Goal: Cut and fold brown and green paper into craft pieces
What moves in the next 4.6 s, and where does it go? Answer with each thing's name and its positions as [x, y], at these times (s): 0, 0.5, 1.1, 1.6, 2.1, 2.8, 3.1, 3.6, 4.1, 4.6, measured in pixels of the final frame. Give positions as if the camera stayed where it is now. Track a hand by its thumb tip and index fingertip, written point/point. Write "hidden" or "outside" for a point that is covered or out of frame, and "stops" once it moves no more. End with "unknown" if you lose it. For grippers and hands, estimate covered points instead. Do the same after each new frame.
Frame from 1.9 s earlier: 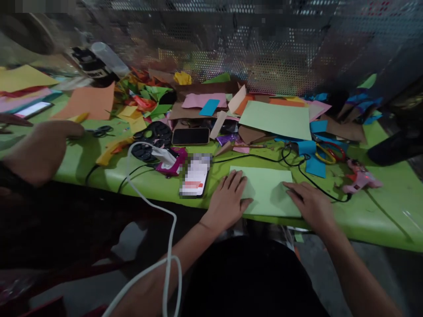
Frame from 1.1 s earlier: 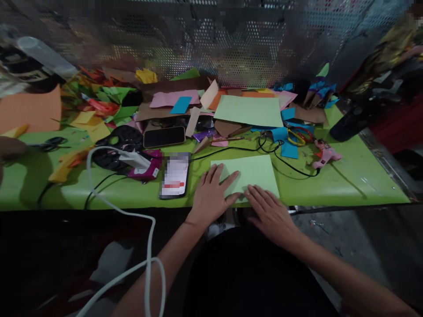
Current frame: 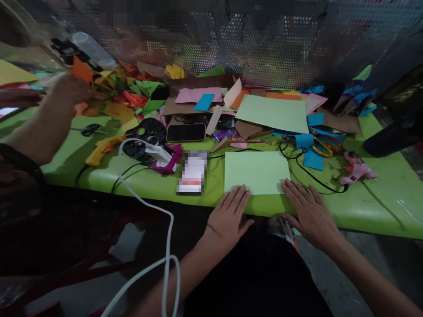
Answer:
large light green paper sheet: [273, 114] [273, 114] [273, 114] [267, 108] [247, 87] [259, 105] [265, 105] [269, 105] stops
blue utility knife: hidden hidden hidden hidden hidden [276, 126] [276, 125] [280, 124] [326, 190] [325, 203]
left hand: [253, 218]/[250, 192] [256, 204]/[262, 184] [258, 212]/[269, 189] [258, 213]/[267, 189] [260, 213]/[266, 189] [263, 210]/[267, 190] [263, 206]/[267, 190] [272, 191]/[267, 184] [275, 187]/[278, 171] [281, 192]/[283, 172]
right hand: [282, 210]/[282, 185] [281, 212]/[272, 190] [305, 161]/[297, 151] [288, 122]/[280, 118] [274, 97]/[269, 86] [281, 127]/[281, 122] [279, 130]/[280, 122] [286, 127]/[285, 118] [331, 195]/[323, 179] [332, 212]/[321, 196]

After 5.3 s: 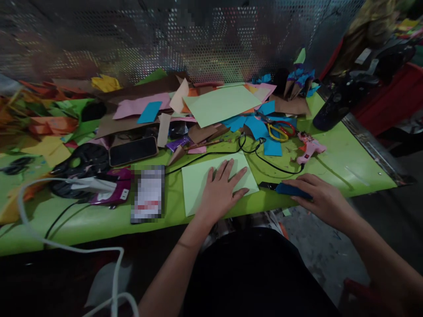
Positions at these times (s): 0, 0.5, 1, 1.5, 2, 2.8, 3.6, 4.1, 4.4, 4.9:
light green paper sheet, folded: [219, 183] hidden hidden hidden hidden [223, 182] stops
blue utility knife: [287, 189] [285, 190] [284, 192] [280, 196] [270, 200] [262, 203] [252, 207] [250, 210] [246, 216] [294, 199]
right hand: [295, 194]/[282, 183] [292, 195]/[280, 184] [291, 196]/[280, 185] [288, 201]/[276, 188] [279, 205]/[268, 193] [271, 210]/[261, 196] [262, 213]/[251, 200] [259, 216]/[248, 203] [257, 221]/[246, 209] [298, 206]/[293, 190]

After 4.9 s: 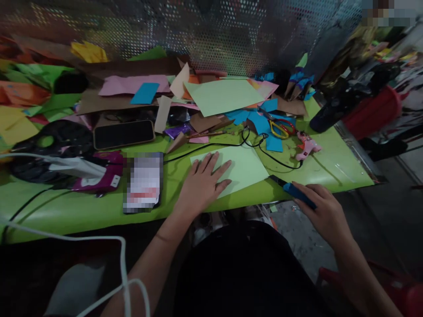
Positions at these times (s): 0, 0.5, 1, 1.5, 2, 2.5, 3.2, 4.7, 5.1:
light green paper sheet, folded: [229, 173] [229, 171] [231, 172] [233, 172] [232, 171] [235, 172] [234, 172] [223, 181] [223, 158]
light green paper half-sheet: hidden hidden hidden hidden hidden hidden hidden [232, 158] [239, 143]
blue utility knife: [294, 191] [292, 189] [253, 199] [243, 205] [239, 208] [234, 211] [229, 224] [259, 106] [259, 106]
right hand: [298, 198]/[293, 183] [295, 195]/[290, 181] [260, 205]/[254, 192] [252, 210]/[245, 197] [248, 212]/[240, 200] [242, 214]/[235, 201] [236, 225]/[225, 214] [254, 160]/[252, 137] [248, 137]/[247, 136]

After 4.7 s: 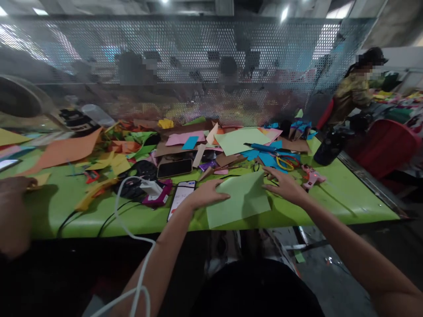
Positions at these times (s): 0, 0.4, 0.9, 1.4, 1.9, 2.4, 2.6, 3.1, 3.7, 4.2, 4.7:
light green paper sheet, folded: [238, 203] [238, 183] [231, 188] [237, 196] [242, 205] [244, 206] [244, 201] [242, 196] stops
light green paper half-sheet: [246, 186] [251, 173] [258, 138] [251, 143] stops
left hand: [231, 196]/[232, 188] [223, 176]/[221, 170] [217, 180]/[216, 177] [228, 195]/[214, 179] [250, 238]/[242, 215] [246, 235]/[259, 216] [246, 222]/[254, 216] [245, 202]/[241, 207] [242, 200]/[238, 201] [242, 197]/[238, 196] [241, 198]/[239, 192]
right hand: [262, 186]/[261, 168] [255, 168]/[256, 167] [272, 130]/[271, 134] [245, 222]/[236, 192] [271, 219]/[249, 203] [275, 210]/[257, 206] [279, 210]/[262, 201] [277, 210]/[269, 196] [277, 216]/[264, 208] [277, 219]/[265, 209] [277, 215]/[265, 208]

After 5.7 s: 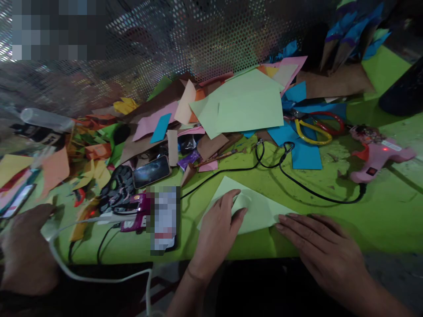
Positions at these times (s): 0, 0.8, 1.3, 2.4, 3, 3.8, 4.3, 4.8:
light green paper sheet, folded: [241, 208] [240, 207] [238, 208] [241, 208] [240, 222] [249, 226] [250, 227] [234, 185]
left hand: [243, 208]/[240, 193] [247, 217]/[255, 212] [271, 257]/[270, 220] [248, 264]/[246, 230] [215, 268]/[214, 243] [230, 248]/[219, 217] [230, 232]/[216, 196] [184, 183]/[187, 153]
right hand: [301, 242]/[278, 228] [299, 240]/[277, 227] [294, 244]/[276, 229] [304, 243]/[291, 227] [300, 243]/[290, 234] [255, 219]/[257, 206] [257, 217]/[246, 187] [246, 181]/[248, 162]

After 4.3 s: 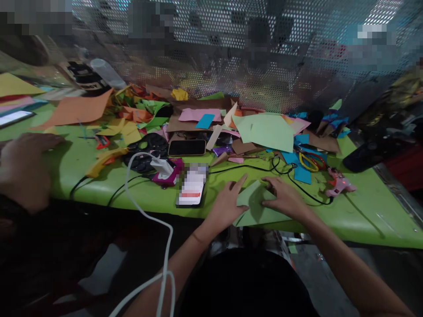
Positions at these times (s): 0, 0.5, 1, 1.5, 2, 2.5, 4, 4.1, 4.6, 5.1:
light green paper sheet, folded: [260, 204] [271, 166] [269, 163] [270, 168] [276, 178] [272, 176] [275, 183] [272, 194] [264, 207] [262, 205]
left hand: [245, 205]/[246, 174] [251, 151]/[246, 140] [253, 157]/[253, 159] [250, 159]/[249, 159] [249, 160]/[248, 158] [250, 159]/[247, 160] [257, 185]/[262, 180] [253, 189]/[260, 181] [249, 194]/[261, 193] [244, 219]/[257, 212]
right hand: [265, 201]/[262, 180] [279, 164]/[277, 158] [281, 161]/[279, 157] [281, 162]/[280, 157] [283, 164]/[284, 159] [287, 167]/[284, 165] [291, 189]/[297, 164] [293, 193]/[296, 169] [293, 215]/[281, 212] [299, 214]/[278, 205]

